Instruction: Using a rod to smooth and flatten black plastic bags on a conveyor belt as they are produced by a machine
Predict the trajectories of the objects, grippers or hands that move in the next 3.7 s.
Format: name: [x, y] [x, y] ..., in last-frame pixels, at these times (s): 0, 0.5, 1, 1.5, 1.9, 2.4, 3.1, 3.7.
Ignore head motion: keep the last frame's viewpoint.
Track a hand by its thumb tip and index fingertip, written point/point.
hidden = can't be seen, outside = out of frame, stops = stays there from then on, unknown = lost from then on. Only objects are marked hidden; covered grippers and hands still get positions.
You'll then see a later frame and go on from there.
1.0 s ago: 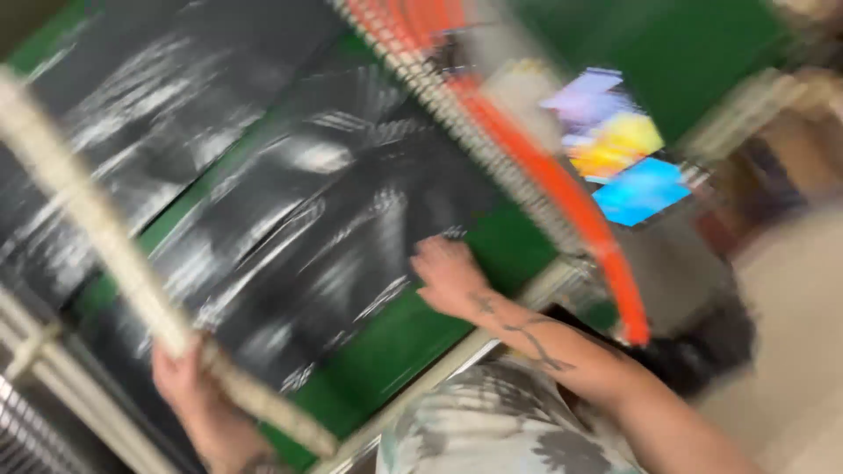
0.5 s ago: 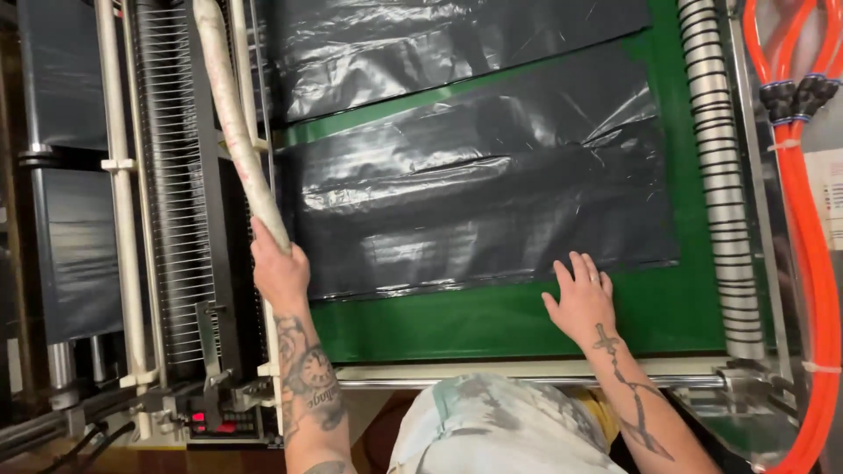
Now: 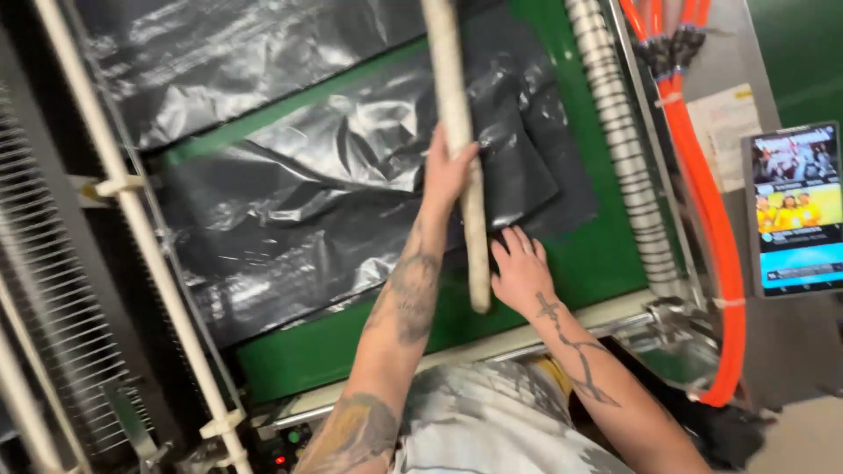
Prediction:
long white wrapped rod: [458, 132] [339, 182] [138, 271] [319, 153] [458, 106] [202, 231] [200, 222] [418, 146]
left hand: [471, 144]/[437, 116] [353, 217]/[327, 182] [203, 303]/[131, 291] [341, 196]/[312, 172] [470, 102]/[442, 74] [245, 272]/[186, 243] [237, 240]/[179, 223] [431, 156]/[410, 117]
right hand: [491, 277]/[493, 245] [514, 240]/[527, 217] [505, 255]/[523, 226] [498, 267]/[513, 236] [503, 254]/[509, 256] [493, 259]/[502, 238] [491, 260]/[498, 241] [493, 253]/[499, 252]

